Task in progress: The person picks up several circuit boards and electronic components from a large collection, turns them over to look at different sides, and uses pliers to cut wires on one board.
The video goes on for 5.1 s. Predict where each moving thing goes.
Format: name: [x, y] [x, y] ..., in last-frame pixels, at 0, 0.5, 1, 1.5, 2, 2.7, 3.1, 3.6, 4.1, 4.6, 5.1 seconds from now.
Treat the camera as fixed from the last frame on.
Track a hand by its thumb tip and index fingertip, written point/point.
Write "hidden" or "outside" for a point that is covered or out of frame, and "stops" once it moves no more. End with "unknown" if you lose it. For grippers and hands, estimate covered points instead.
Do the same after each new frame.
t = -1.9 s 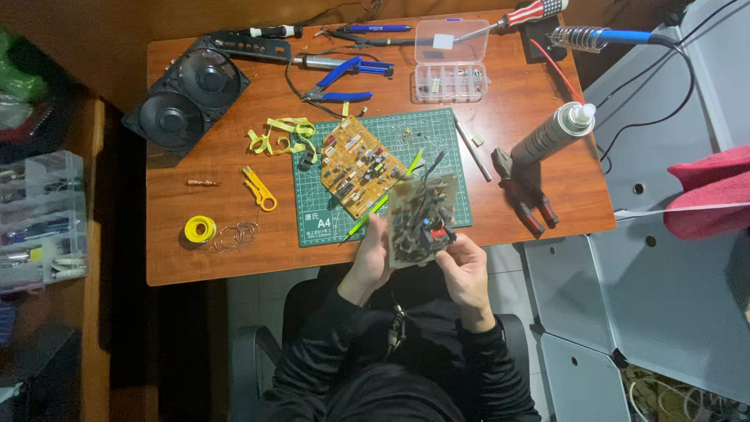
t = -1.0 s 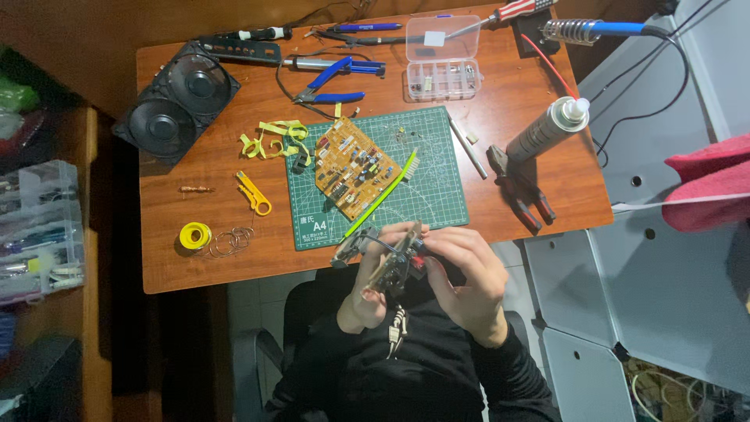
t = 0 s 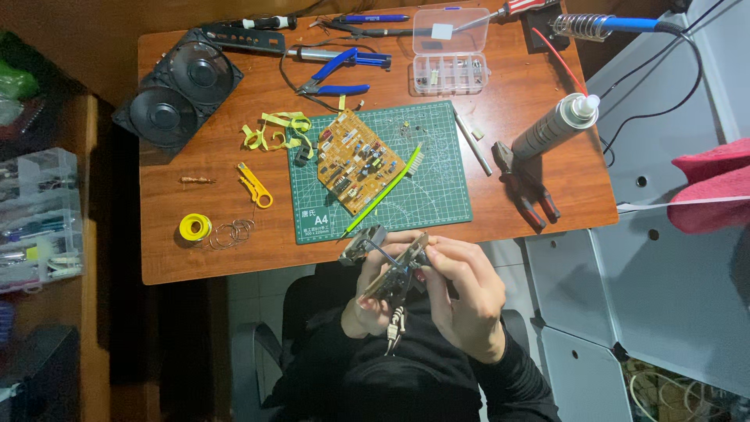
cream circuit board with wires: [395, 270] [390, 277] [391, 281] [396, 284] [407, 268] [417, 279] [410, 251] [409, 212] [405, 216] [390, 220] [383, 205]
left hand: [372, 307]/[406, 251] [358, 308]/[404, 274] [350, 310]/[400, 262] [354, 312]/[409, 263] [369, 305]/[411, 249] [378, 301]/[401, 261] [384, 243]/[394, 214] [329, 275]/[394, 183] [377, 259]/[403, 167] [361, 257]/[397, 182] [338, 205]/[384, 170]
right hand: [430, 262]/[431, 256] [425, 267]/[423, 254] [427, 280]/[428, 276] [427, 282]/[435, 277] [430, 267]/[432, 257] [444, 286]/[449, 283] [439, 250]/[438, 245] [435, 217]/[435, 230] [429, 228]/[433, 238] [417, 234]/[418, 242] [419, 225]/[426, 238]

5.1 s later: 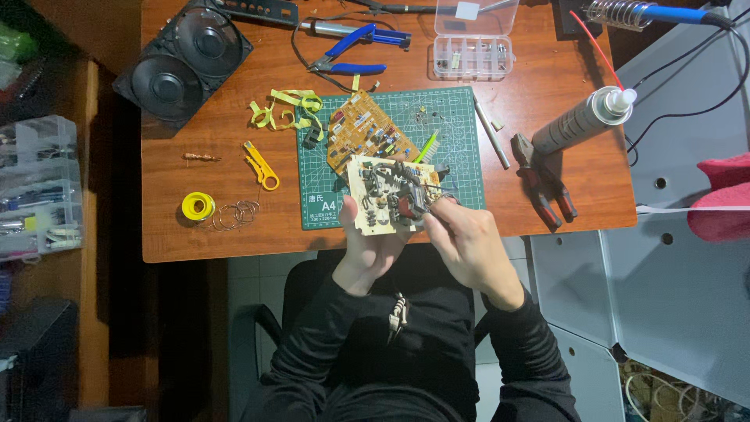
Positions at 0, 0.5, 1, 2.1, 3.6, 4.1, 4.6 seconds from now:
cream circuit board with wires: [391, 195] [390, 195] [384, 196] [308, 135] [348, 175] [362, 177] [360, 165]
blue-handled flush cutters: [347, 55] [347, 55] [347, 55] [349, 56] [459, 221] [462, 222] [457, 199]
left hand: [344, 192]/[394, 158] [351, 189]/[385, 160] [346, 188]/[379, 158] [239, 129]/[308, 109] [286, 176]/[337, 137] [307, 179]/[358, 141] [317, 169]/[358, 141]
right hand: [428, 218]/[434, 231] [426, 211]/[438, 228] [424, 207]/[434, 225] [361, 79]/[362, 68] [453, 230]/[459, 230] [438, 222]/[451, 189] [453, 194]/[455, 190]

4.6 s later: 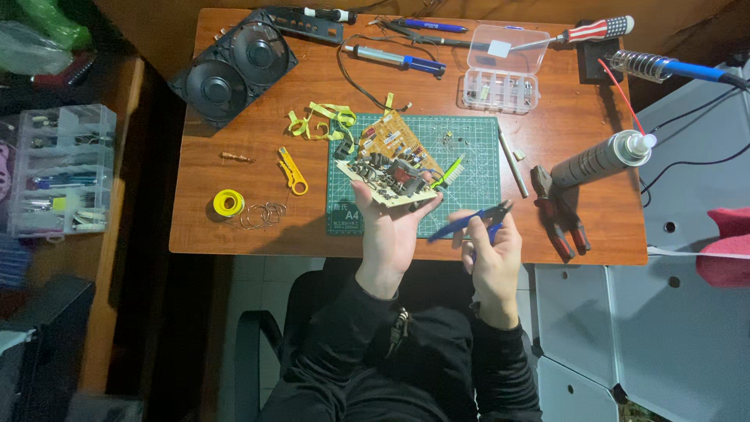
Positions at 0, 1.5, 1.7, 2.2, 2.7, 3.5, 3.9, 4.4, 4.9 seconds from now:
cream circuit board with wires: [388, 181] [382, 195] [384, 196] [385, 194] [386, 191] [396, 196] [415, 201] [410, 209] [400, 217]
blue-handled flush cutters: [478, 222] [456, 238] [450, 237] [445, 229] [493, 200] [502, 204] stops
red and black combination pliers: [558, 211] [558, 211] [558, 211] [558, 211] [558, 211] [558, 211] [552, 206] [530, 275] [497, 281]
left hand: [351, 180]/[387, 158] [323, 217]/[372, 159] [332, 223]/[375, 158] [328, 214]/[375, 156] [329, 186]/[386, 149] [340, 193]/[399, 156] [361, 196]/[415, 162] [350, 209]/[410, 166] [342, 230]/[407, 180]
right hand: [474, 217]/[475, 213] [449, 251]/[449, 214] [442, 244]/[447, 212] [457, 250]/[450, 206] [484, 208]/[500, 182] [536, 213]/[557, 209] [539, 213]/[558, 216] [536, 276]/[518, 262] [478, 301]/[472, 289]

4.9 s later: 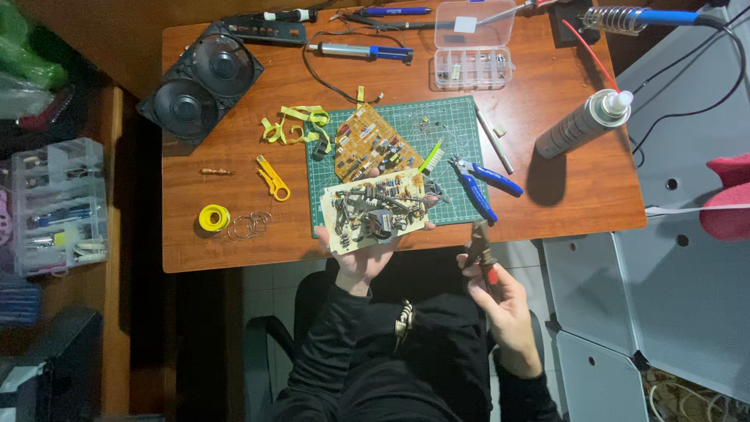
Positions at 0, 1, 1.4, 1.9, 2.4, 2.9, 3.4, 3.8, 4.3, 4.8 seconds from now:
cream circuit board with wires: [374, 211] [377, 213] [374, 209] [373, 213] [381, 217] [383, 216] [392, 219] [394, 219] [392, 223] [388, 223]
red and black combination pliers: [484, 263] [438, 256] [422, 271] [444, 276] [446, 260] [443, 254] stops
left hand: [316, 231]/[377, 172] [317, 243]/[384, 174] [319, 214]/[376, 169] [306, 234]/[373, 173] [331, 248]/[387, 179] [342, 250]/[389, 179] [352, 269]/[402, 184] [346, 262]/[404, 183] [349, 260]/[398, 196] [352, 263]/[395, 196]
right hand: [470, 285]/[464, 273] [443, 280]/[436, 272] [438, 310]/[432, 312] [447, 310]/[448, 310] [465, 298]/[450, 261] [460, 295]/[450, 265] [455, 291]/[449, 263] [452, 289]/[456, 272] [455, 292]/[459, 273] [452, 286]/[457, 271]

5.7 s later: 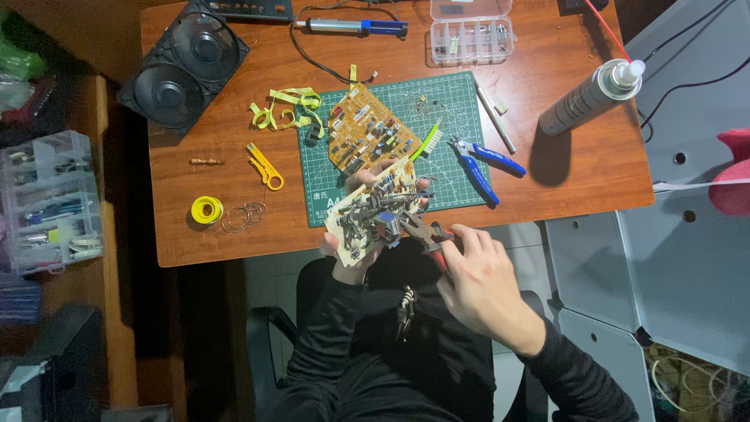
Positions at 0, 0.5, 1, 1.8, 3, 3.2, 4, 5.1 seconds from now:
cream circuit board with wires: [374, 212] [386, 220] [365, 203] [373, 202] [364, 209] [364, 209] [371, 208] [367, 197]
red and black combination pliers: [435, 243] [443, 246] [437, 239] [434, 235] [422, 237] [422, 237] [428, 241] [424, 222]
left hand: [352, 277]/[374, 184] [393, 269]/[393, 193] [308, 229]/[356, 166] [313, 216]/[373, 166] [340, 267]/[355, 180] [345, 264]/[351, 180] [315, 226]/[361, 176] [313, 199]/[361, 164]
right hand: [448, 278]/[451, 262] [463, 280]/[461, 262] [457, 270]/[455, 249] [463, 267]/[459, 246] [443, 267]/[446, 252] [440, 270]/[445, 262] [448, 272]/[444, 266] [457, 259]/[449, 257]

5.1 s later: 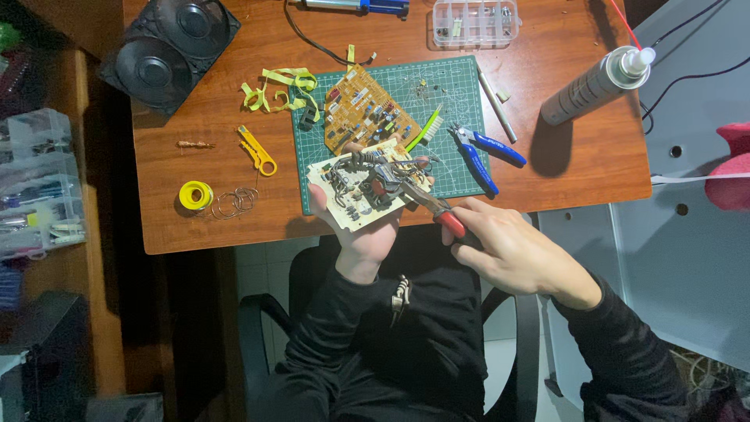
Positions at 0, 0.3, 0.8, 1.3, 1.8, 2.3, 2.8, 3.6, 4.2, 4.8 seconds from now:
cream circuit board with wires: [366, 184] [365, 184] [365, 184] [364, 180] [373, 180] [375, 179] [368, 179] [373, 176] [378, 178] [383, 178]
blue-handled flush cutters: [484, 155] [484, 155] [484, 155] [484, 155] [484, 155] [484, 155] [492, 148] [469, 221] [456, 213] [458, 217]
red and black combination pliers: [441, 212] [427, 213] [422, 222] [446, 218] [554, 163] [561, 165] stops
left hand: [309, 185]/[360, 149] [307, 176]/[355, 146] [306, 179]/[355, 146] [305, 173]/[354, 141] [306, 164]/[365, 134] [310, 164]/[367, 136] [304, 168]/[365, 139] [316, 157]/[362, 137] [323, 159]/[379, 143] [325, 163]/[380, 142]
right hand: [457, 250]/[449, 247] [452, 248]/[454, 241] [447, 253]/[450, 244] [465, 246]/[455, 236] [536, 175]/[558, 174] [521, 165]/[545, 163] [487, 160]/[503, 162] [450, 237]/[458, 236] [448, 229]/[462, 221] [450, 232]/[460, 226]

